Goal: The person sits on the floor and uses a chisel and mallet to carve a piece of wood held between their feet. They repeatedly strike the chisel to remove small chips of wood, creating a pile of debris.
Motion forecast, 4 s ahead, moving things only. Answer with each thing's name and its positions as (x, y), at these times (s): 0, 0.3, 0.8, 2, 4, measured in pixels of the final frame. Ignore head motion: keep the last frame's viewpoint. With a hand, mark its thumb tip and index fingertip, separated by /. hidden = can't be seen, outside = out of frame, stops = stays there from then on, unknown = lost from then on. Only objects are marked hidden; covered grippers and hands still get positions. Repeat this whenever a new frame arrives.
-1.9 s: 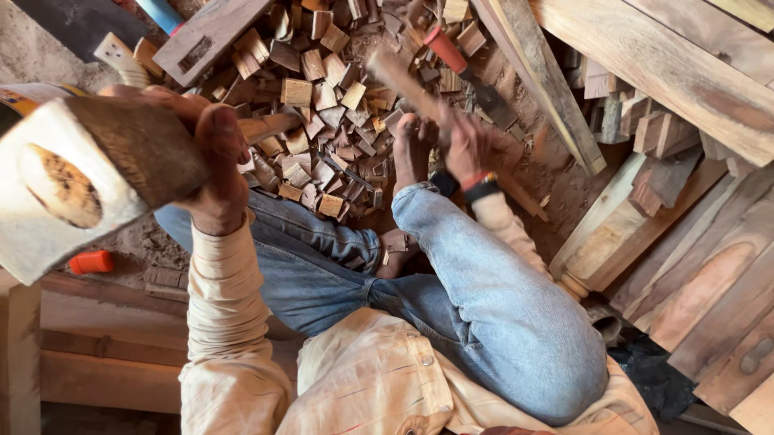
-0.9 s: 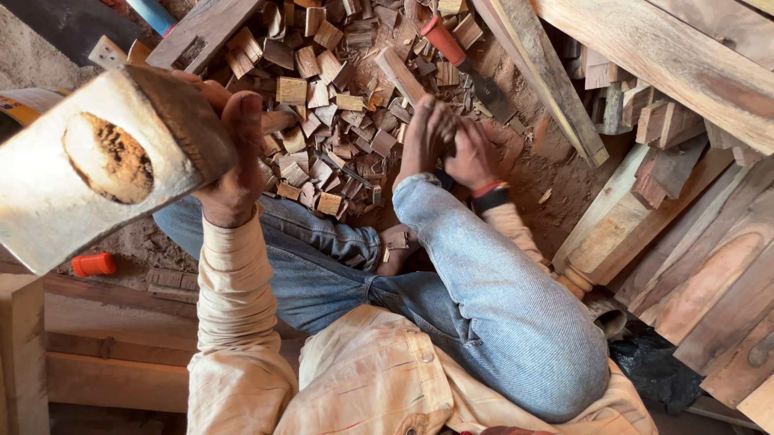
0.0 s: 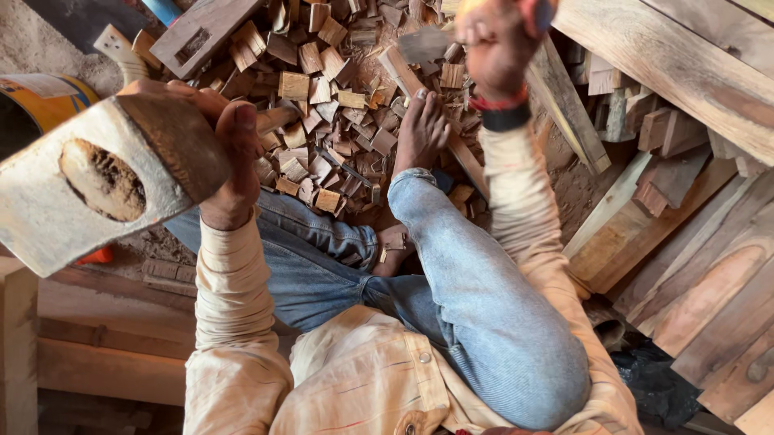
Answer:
metal adze hammer with wooden handle: (111, 175) (109, 175) (123, 173) outside (90, 90)
red-handled chisel: (478, 29) (445, 32) (418, 31) (391, 34) (401, 35)
left hand: (245, 103)/(229, 103) (242, 100)/(224, 112) (268, 100)/(239, 93) (299, 77)/(278, 45) (221, 113)/(233, 67)
right hand: (495, 6)/(495, 13) (460, 4)/(465, 16) (424, 5)/(418, 26) (364, 23)/(375, 6) (373, 26)/(385, 29)

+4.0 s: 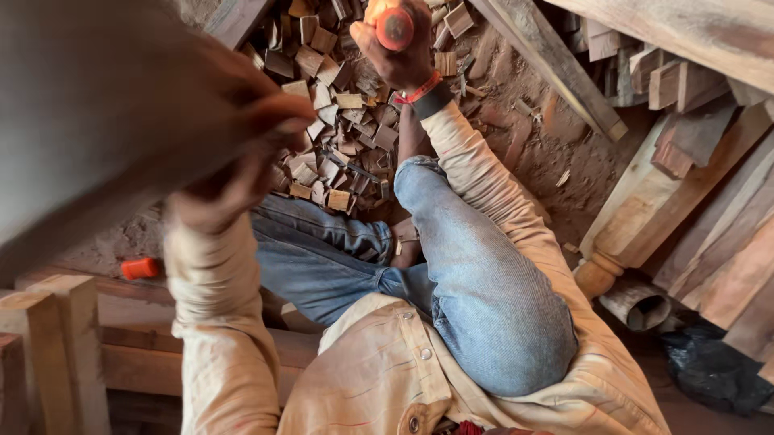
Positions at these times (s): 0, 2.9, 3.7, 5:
metal adze hammer with wooden handle: (109, 121) (358, 47) (367, 42) (229, 134)
red-handled chisel: (391, 33) hidden hidden (448, 16)
left hand: (221, 127)/(226, 85) (352, 65)/(346, 34) (347, 89)/(339, 42) (312, 121)/(302, 89)
right hand: (361, 29)/(372, 29) (368, 36)/(373, 8) (368, 32)/(367, 8) outside

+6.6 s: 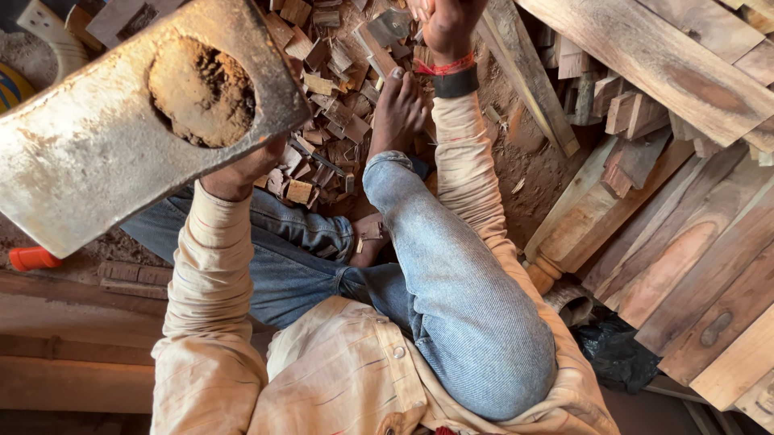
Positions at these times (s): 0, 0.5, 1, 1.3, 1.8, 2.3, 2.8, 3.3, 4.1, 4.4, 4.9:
metal adze hammer with wooden handle: (163, 121) (163, 120) (166, 84) (116, 11) (291, 12) (361, 7) (229, 65) (237, 88) outside (212, 93) (140, 157)
red-handled chisel: hidden hidden (409, 11) (390, 10) (409, 14) (428, 18) (448, 22) (431, 17) (453, 12) (462, 10) (398, 62)
left hand: (286, 101)/(270, 64) (288, 101)/(272, 69) (281, 90)/(266, 58) (297, 50)/(283, 8) (340, 28)/outside (325, 40)/outside (321, 77)/(321, 60) (318, 92)/(331, 66) (343, 30)/(340, 13) (319, 63)/(312, 45) (291, 65)/(268, 63)

